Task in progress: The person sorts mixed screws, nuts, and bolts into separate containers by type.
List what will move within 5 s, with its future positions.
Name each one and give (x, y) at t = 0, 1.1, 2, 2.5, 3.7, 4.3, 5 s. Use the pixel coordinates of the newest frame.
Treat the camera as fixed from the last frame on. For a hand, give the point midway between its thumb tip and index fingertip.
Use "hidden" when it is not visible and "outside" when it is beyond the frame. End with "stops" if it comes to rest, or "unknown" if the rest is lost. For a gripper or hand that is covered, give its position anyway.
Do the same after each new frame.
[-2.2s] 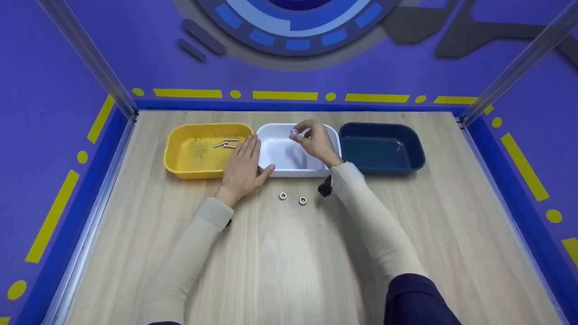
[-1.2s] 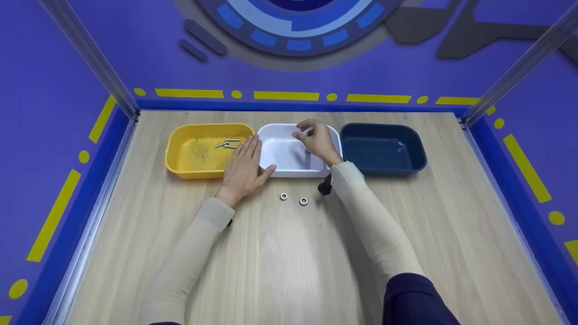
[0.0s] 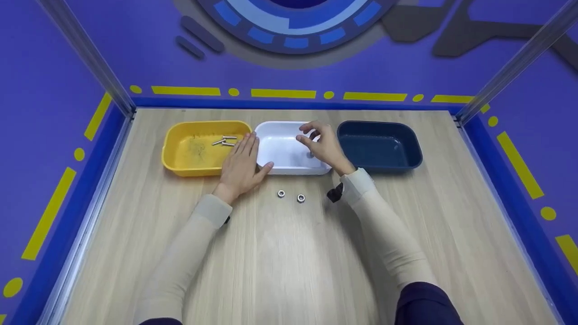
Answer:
right hand: (302, 138) (304, 166) (305, 184) (305, 191) (302, 203) stops

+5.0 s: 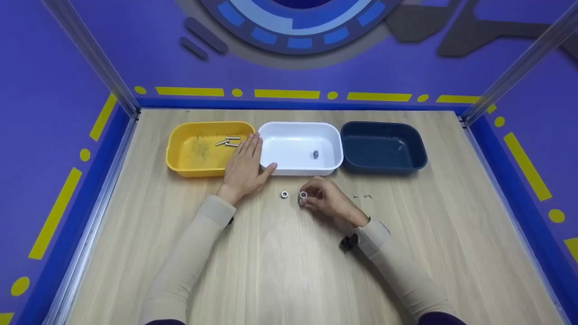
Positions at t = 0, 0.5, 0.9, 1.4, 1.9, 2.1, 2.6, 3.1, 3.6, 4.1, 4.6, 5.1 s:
silver hex nut: (303, 194) (300, 188) (296, 174) (293, 163) (292, 150) (291, 143) (289, 129) (292, 127) (291, 132) hidden hidden hidden
right hand: (304, 201) (301, 193) (297, 180) (295, 168) (294, 155) (293, 148) (290, 134) (294, 132) (292, 133) (295, 132) (297, 135) (296, 143)

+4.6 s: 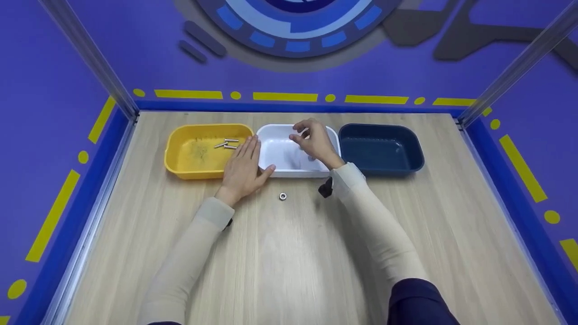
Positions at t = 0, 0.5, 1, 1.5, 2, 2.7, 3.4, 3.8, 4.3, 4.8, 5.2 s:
right hand: (296, 137) (295, 145) (292, 153) (291, 167) (290, 183) (285, 195) (284, 201) (284, 201) (284, 203) (282, 202) (281, 199)

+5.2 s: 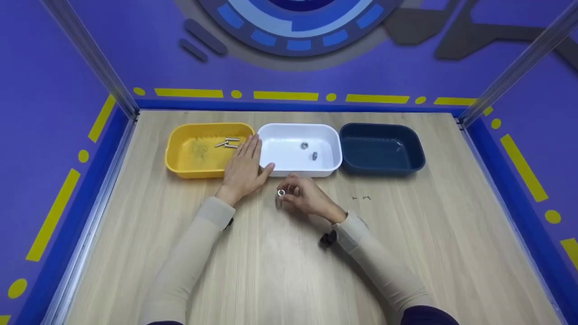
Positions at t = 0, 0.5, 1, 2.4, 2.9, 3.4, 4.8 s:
silver hex nut: (281, 192) (283, 170) (282, 153) (266, 160) stops
left hand: (270, 154) (270, 154) (270, 154) (270, 155) (270, 155) (271, 155) (331, 174)
right hand: (282, 198) (284, 175) (284, 158) (289, 148) (302, 146) (329, 141) (406, 147)

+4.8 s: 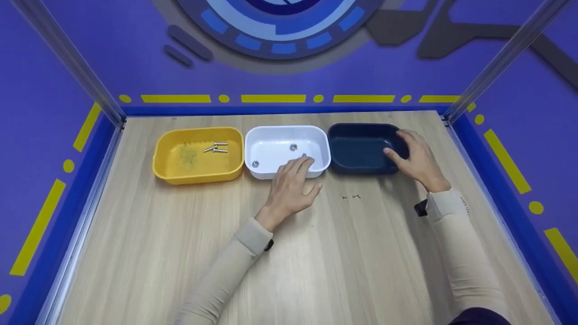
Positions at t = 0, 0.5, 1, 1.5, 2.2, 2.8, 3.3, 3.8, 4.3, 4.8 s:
small dark screw: (344, 198) (344, 198) (344, 198) (345, 198) (346, 197) (345, 197) (345, 196) (357, 188) (365, 173) (366, 153)
left hand: (320, 175) (337, 185) (345, 190) (348, 197) (349, 202) (349, 200) (348, 199) (359, 192) (368, 177) (368, 158)
right hand: (393, 145) (400, 154) stops

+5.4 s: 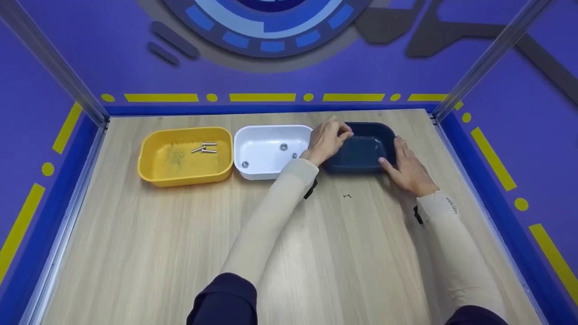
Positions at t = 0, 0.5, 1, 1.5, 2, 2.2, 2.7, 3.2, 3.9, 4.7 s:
left hand: (355, 138) (356, 134) (353, 133) (356, 145) (359, 159) (360, 167) (359, 185) (353, 193) (350, 200) (350, 198)

